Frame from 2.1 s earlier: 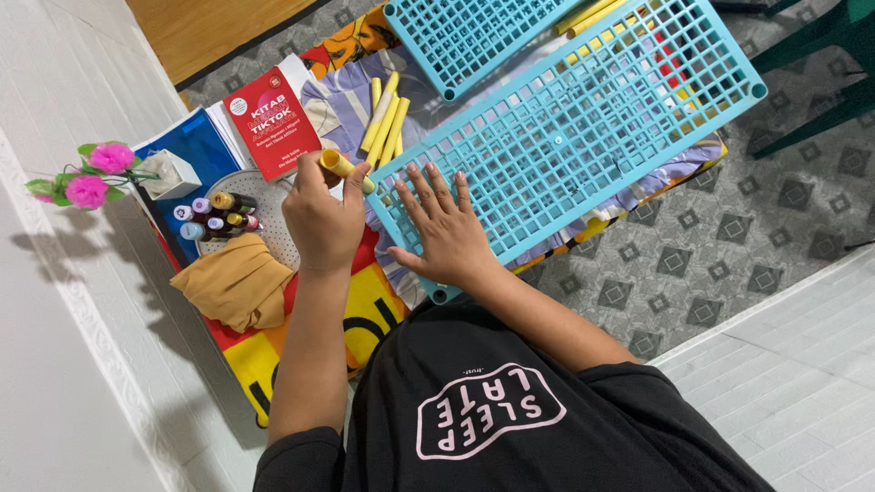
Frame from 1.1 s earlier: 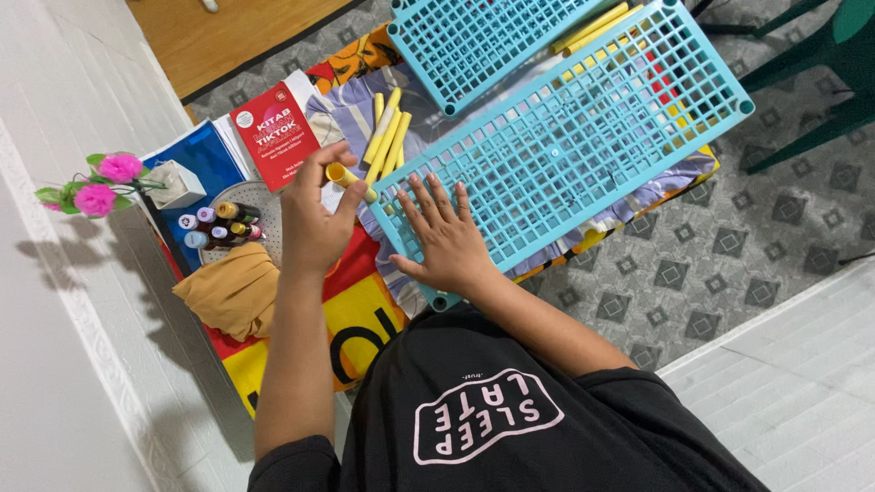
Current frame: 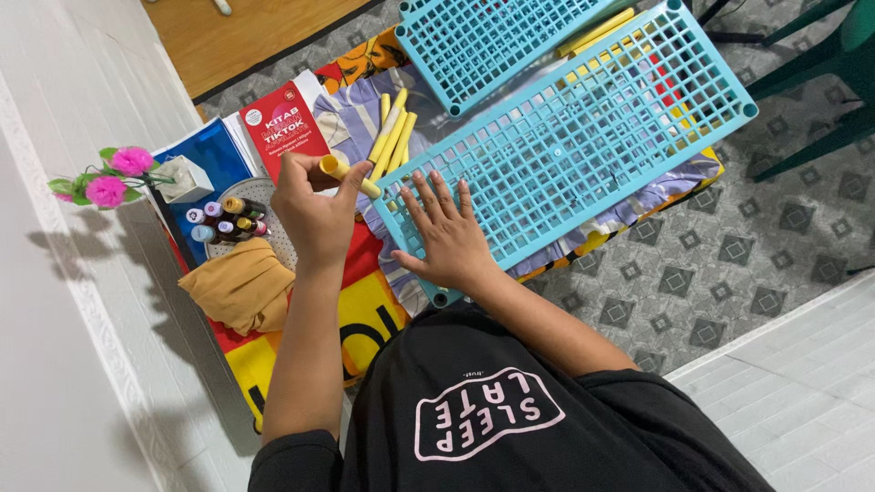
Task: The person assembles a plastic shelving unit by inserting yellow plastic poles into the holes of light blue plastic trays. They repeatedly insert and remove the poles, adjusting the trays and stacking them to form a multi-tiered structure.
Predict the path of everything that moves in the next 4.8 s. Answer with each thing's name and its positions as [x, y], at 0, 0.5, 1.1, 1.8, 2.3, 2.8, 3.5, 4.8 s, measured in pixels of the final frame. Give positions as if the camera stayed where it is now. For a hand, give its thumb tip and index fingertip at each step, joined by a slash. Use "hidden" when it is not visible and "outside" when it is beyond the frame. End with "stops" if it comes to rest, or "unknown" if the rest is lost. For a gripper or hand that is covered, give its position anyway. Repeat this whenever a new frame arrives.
yellow plastic pole: [350, 176] [349, 182] [334, 176] [549, 188] outside [713, 52] [632, 45] [625, 47]
left hand: [371, 164]/[330, 166] [362, 172]/[350, 148] [348, 172]/[317, 151] [594, 195]/[580, 138] [637, 147]/[613, 94] [644, 143]/[616, 96] [641, 143]/[612, 97] [559, 247]/[554, 191]
right hand: [395, 256]/[406, 190] [394, 255]/[403, 189] [397, 247]/[413, 180] [528, 233]/[521, 200] outside [729, 42]/[731, 43] [662, 29]/[662, 28] [701, 146]/[694, 126]

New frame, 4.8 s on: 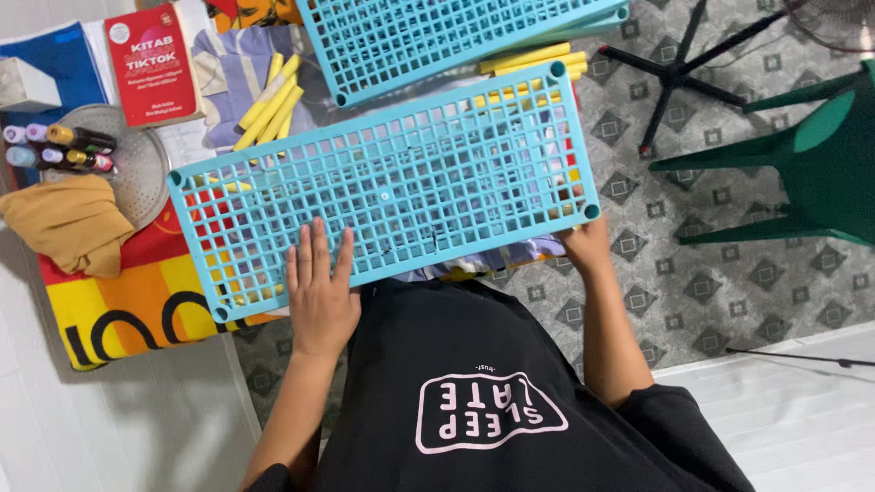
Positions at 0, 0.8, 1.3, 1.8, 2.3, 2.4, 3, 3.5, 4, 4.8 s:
two-tier light blue shelf with yellow poles: [387, 195] [360, 209] [365, 240] [376, 231] [387, 223] [379, 220] [367, 225] [367, 225] [367, 225] [379, 250]
left hand: [346, 283]/[347, 227] [258, 227]/[290, 200] [274, 215]/[305, 191] [296, 198]/[315, 179] [295, 195]/[319, 170] [300, 189]/[316, 158] [320, 309]/[330, 321] [322, 297]/[329, 308] [327, 294]/[328, 299] [366, 198]/[365, 144]
right hand: [553, 217]/[555, 194] [571, 174]/[570, 196] [550, 175]/[549, 189] [526, 162]/[537, 171] [525, 151]/[534, 161] [526, 153]/[529, 166] [577, 258]/[575, 269] [557, 252]/[553, 260] [558, 255]/[556, 260] [524, 195]/[529, 197]

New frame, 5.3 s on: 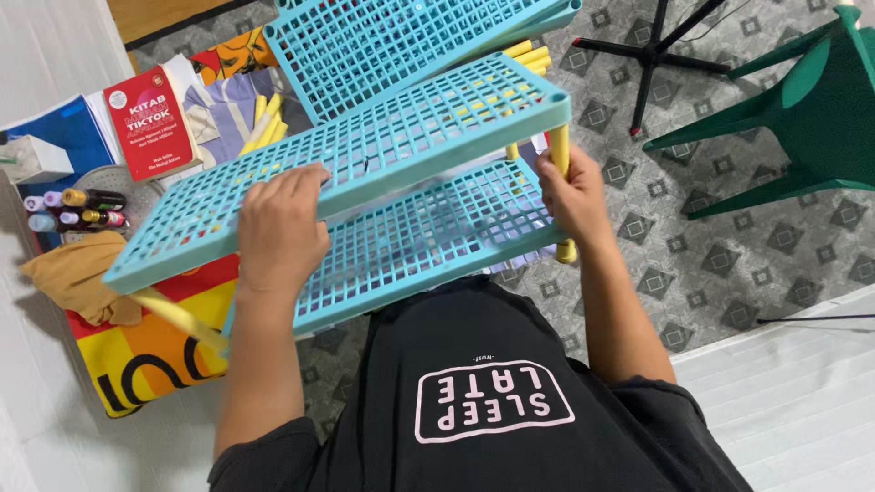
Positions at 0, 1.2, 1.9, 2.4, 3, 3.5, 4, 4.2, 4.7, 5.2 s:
two-tier light blue shelf with yellow poles: [362, 212] [370, 237] [360, 226] [340, 249] [368, 233] [370, 234] [366, 246] [368, 246] [368, 243] [370, 226]
left hand: [310, 214]/[323, 179] [479, 193]/[538, 124] [476, 194]/[535, 124] [475, 195]/[529, 121] [481, 197]/[537, 127] [490, 194]/[554, 132] [480, 195]/[548, 144] [480, 200]/[551, 148] [480, 196]/[548, 146] [486, 190]/[557, 145]
right hand: [541, 161]/[540, 166] [496, 183]/[506, 198] [521, 179]/[517, 179] [502, 189]/[493, 189] [509, 181]/[506, 169] [528, 170]/[541, 173] [496, 185]/[505, 203] [515, 193]/[512, 194] [499, 207]/[511, 218] [530, 193]/[529, 200]

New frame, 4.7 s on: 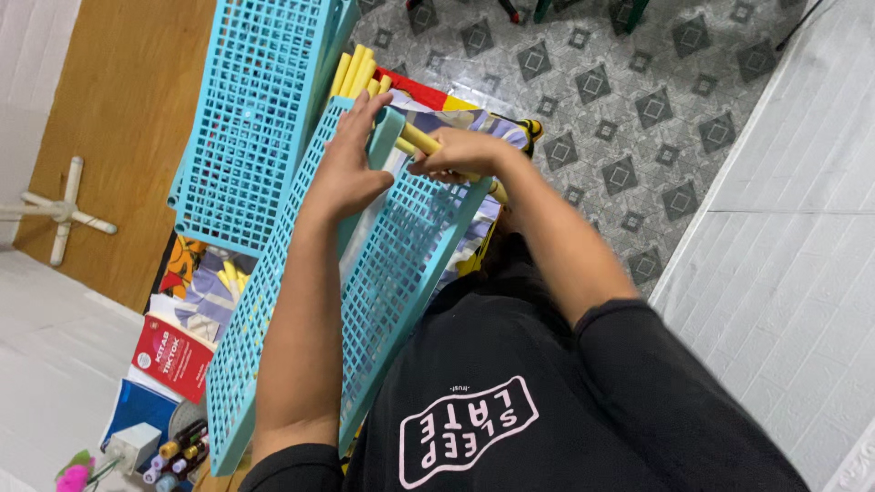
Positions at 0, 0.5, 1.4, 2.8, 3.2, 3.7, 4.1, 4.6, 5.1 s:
two-tier light blue shelf with yellow poles: [342, 287] [333, 274] [344, 224] [283, 361] [243, 372] [260, 360] [260, 367] [254, 356] [253, 354]
left hand: [384, 180]/[387, 99] [382, 173]/[390, 92] [215, 489]/[209, 475] outside/[232, 486] [192, 464]/[157, 447] [218, 427]/[201, 402] [213, 429]/[188, 408] [216, 425]/[203, 404] [212, 423]/[193, 404]
right hand: [412, 174]/[429, 172] [426, 142]/[433, 147] [423, 89]/[437, 95] outside/[238, 451] [244, 457]/[259, 450] [246, 440]/[264, 437] [248, 436]/[249, 425] outside/[231, 472] [338, 482]/[349, 464]

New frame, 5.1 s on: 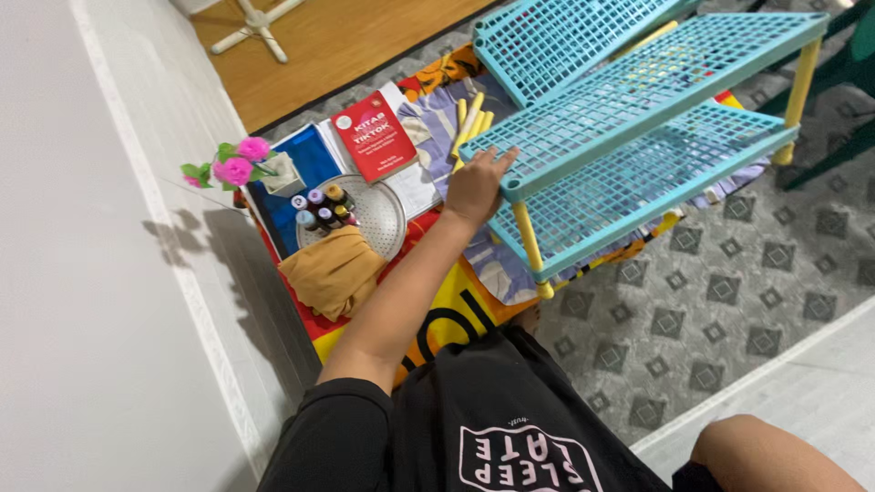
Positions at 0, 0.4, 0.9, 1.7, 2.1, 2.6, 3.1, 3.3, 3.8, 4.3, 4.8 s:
two-tier light blue shelf with yellow poles: [643, 137] [638, 142] [624, 155] [666, 107] [654, 120] [652, 128] [634, 139] [637, 142] [640, 139] [641, 131] [635, 140]
left hand: [495, 178]/[515, 147] [498, 185]/[518, 153] [497, 183]/[521, 152] [553, 219]/[562, 177] [560, 190]/[576, 130] [536, 192]/[566, 139] [502, 194]/[536, 147] [517, 177]/[547, 140] [529, 171]/[545, 137] [520, 171]/[542, 135] [517, 170]/[539, 134]
right hand: [711, 273]/[723, 269] [708, 268]/[716, 269] [545, 244]/[569, 216] [512, 207]/[504, 195] [498, 214]/[495, 228] [495, 215]/[499, 209] [502, 220]/[499, 215] [512, 226]/[504, 227] [521, 204]/[518, 209] [516, 217]/[515, 222] [510, 204]/[509, 212]

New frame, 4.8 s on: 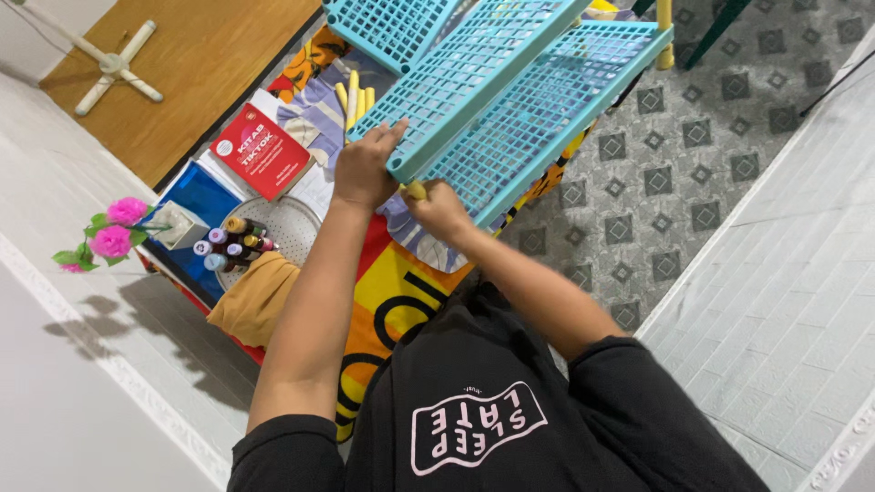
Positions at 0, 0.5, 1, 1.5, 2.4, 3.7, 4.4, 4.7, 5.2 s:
two-tier light blue shelf with yellow poles: [503, 93] [500, 100] [502, 96] [465, 97] [464, 124] [535, 43] [580, 7] outside [575, 14]
left hand: [399, 161]/[405, 119] [397, 166]/[406, 125] [383, 179]/[327, 139] [384, 209]/[384, 212] [788, 103]/[758, 116] outside outside outside outside
right hand: [407, 197]/[410, 204] [400, 203]/[405, 203] [431, 214]/[434, 213] [510, 230]/[510, 237] outside outside outside outside outside

